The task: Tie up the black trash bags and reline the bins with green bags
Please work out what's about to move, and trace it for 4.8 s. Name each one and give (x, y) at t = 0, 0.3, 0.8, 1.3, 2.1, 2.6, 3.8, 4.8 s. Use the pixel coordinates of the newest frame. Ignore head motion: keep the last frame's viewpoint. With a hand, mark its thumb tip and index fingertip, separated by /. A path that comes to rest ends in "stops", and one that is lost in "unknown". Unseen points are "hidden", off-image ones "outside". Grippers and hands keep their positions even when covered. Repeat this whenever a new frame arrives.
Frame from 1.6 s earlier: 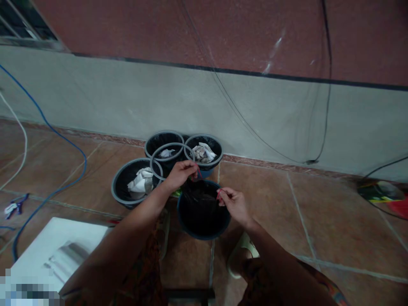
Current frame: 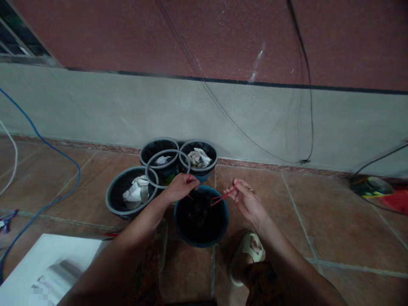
black trash bag with red drawstring: (200, 210) (200, 217) (201, 219) (203, 217) (203, 220) stops
left hand: (201, 184)/(200, 191) (209, 187)/(206, 195) (208, 200)/(212, 199) (206, 183)/(202, 191) (210, 187)/(205, 191) (213, 214)/(215, 210) (213, 196)/(209, 202) (208, 197)/(212, 202)
right hand: (235, 181)/(232, 183) (208, 194)/(207, 187) (209, 190)/(209, 198) (224, 185)/(225, 184) (216, 208)/(217, 211) (210, 199)/(216, 209) (213, 197)/(211, 202) (212, 201)/(205, 196)

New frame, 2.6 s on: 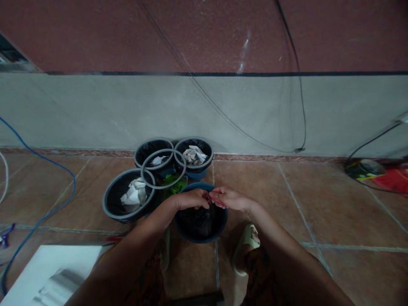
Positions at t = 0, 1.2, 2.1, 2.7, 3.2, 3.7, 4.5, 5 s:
left hand: (210, 210)/(212, 206) (210, 193)/(206, 199) (204, 194)/(208, 198) (206, 192)/(206, 196) (207, 192)/(206, 198) (201, 193)/(202, 197) (206, 199)/(207, 197) (209, 194)/(207, 199)
right hand: (206, 195)/(212, 205) (209, 194)/(208, 198) (208, 197)/(201, 193) (212, 192)/(208, 192) (208, 188)/(212, 193) (217, 194)/(217, 200) (209, 194)/(208, 200) (212, 180)/(205, 189)

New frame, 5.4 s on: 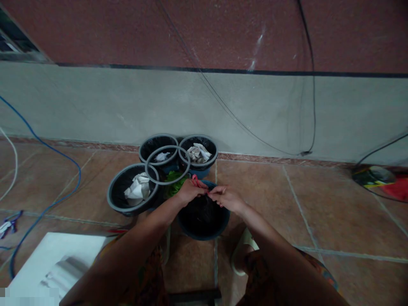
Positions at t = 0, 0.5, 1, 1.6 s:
left hand: (207, 192)/(208, 190) (204, 190)/(210, 191) (208, 187)/(210, 187) (199, 191)/(200, 194)
right hand: (208, 195)/(209, 199) (211, 192)/(206, 193) (210, 190)/(209, 193) (218, 195)/(215, 200)

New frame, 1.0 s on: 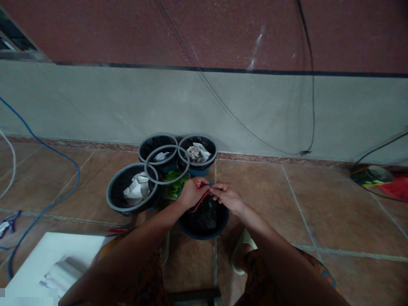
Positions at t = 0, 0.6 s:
left hand: (208, 187)/(210, 187) (199, 191)/(199, 193)
right hand: (209, 189)/(208, 193) (217, 194)/(215, 199)

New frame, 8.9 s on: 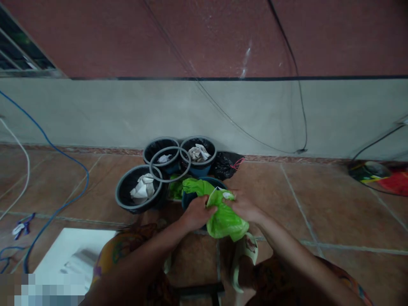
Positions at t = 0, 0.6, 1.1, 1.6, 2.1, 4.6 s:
green trash bag: (221, 213) (215, 204) (220, 218) (208, 212) (207, 207) (207, 205)
left hand: (217, 210)/(217, 210) (192, 188)/(198, 186) (197, 196)/(199, 197) (172, 190)/(174, 191) (181, 192)/(182, 189) (195, 180)/(196, 181)
right hand: (223, 202)/(222, 205) (250, 214)/(238, 205) (228, 196)/(224, 196) (240, 186)/(241, 188) (230, 194)/(229, 198) (218, 179)/(218, 178)

